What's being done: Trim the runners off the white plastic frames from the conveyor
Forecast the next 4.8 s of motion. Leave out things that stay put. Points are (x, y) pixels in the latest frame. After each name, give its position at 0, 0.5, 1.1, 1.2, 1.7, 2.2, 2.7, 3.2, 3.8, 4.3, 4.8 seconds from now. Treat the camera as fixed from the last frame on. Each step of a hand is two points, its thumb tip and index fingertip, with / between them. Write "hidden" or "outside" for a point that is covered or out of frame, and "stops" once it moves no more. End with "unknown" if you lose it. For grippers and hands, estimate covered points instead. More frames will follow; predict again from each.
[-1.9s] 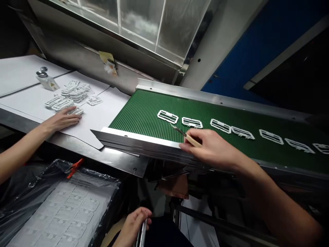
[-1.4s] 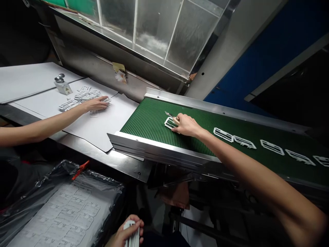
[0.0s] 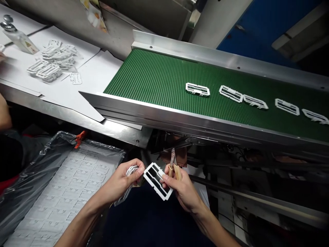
wooden-handled cutting pliers: (174, 165) (172, 164) (171, 167) (171, 167) (168, 172) (163, 179) (166, 193) (167, 194) (169, 188) (164, 184) (164, 174)
stack of white plastic frames: (127, 184) (132, 176) (135, 170) (135, 169) (134, 176) (131, 191) (129, 199) (133, 197) (134, 203) (137, 198) (143, 185)
white plastic frame: (158, 182) (158, 180) (158, 184) (157, 185) (156, 189) (150, 199) (148, 208) (150, 214) (150, 212) (149, 198) (147, 183)
left hand: (147, 168)/(142, 175) (149, 170)/(144, 176) (149, 169)/(143, 175) (148, 168)/(143, 175) (147, 176)/(143, 184) (146, 178)/(146, 185) (147, 185)/(147, 193) (151, 187)/(151, 196) (152, 185)/(150, 193) (146, 174)/(151, 177) (140, 162)/(151, 165)
right hand: (163, 175)/(166, 174) (163, 173)/(166, 173) (162, 178)/(165, 176) (162, 179)/(165, 176) (160, 183)/(164, 180) (155, 194)/(157, 188) (173, 199)/(165, 192) (182, 197)/(175, 193) (179, 191)/(183, 192) (157, 200)/(160, 195) (155, 183)/(159, 183)

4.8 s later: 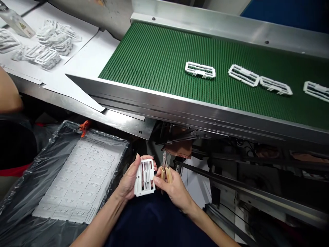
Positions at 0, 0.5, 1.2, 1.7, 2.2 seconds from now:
wooden-handled cutting pliers: (166, 169) (169, 169) (168, 172) (178, 149) (169, 125)
stack of white plastic frames: (143, 178) (141, 184) (139, 184) (138, 170) (119, 173)
white plastic frame: (148, 176) (144, 184) (142, 184) hidden hidden
left hand: (140, 155)/(152, 158) (145, 157)/(156, 166) (145, 159)/(155, 168) (138, 149)/(146, 150) (121, 155)/(123, 152)
right hand: (155, 177)/(159, 177) (177, 172)/(172, 167) (176, 173)/(176, 175) (174, 154)/(177, 155) (155, 129)/(165, 130)

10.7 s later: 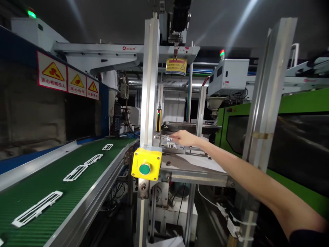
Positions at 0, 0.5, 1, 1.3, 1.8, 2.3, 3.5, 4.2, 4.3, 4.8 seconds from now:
right hand: (175, 138)/(170, 137) (151, 199)/(142, 180) unknown

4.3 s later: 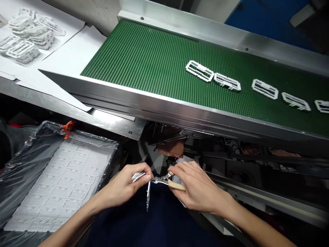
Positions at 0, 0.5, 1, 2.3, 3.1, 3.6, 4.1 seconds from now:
wooden-handled cutting pliers: (169, 180) (173, 180) (175, 182) (182, 174) (173, 176) (173, 178) (170, 177)
stack of white plastic frames: (137, 177) (142, 175) (144, 177) (140, 183) (141, 189) (140, 190) (139, 191)
white plastic frame: (149, 195) (151, 194) (153, 196) (147, 183) (147, 189) (146, 191) (145, 192)
left hand: (152, 175)/(149, 182) (156, 175)/(151, 182) (158, 176)/(153, 183) (148, 164)/(159, 165) (147, 174)/(160, 171) stops
right hand: (174, 186)/(169, 175) (180, 186)/(173, 175) (182, 188)/(176, 177) (184, 177)/(182, 170) (178, 180)/(177, 174) (178, 181)/(181, 181) (174, 181)/(172, 173)

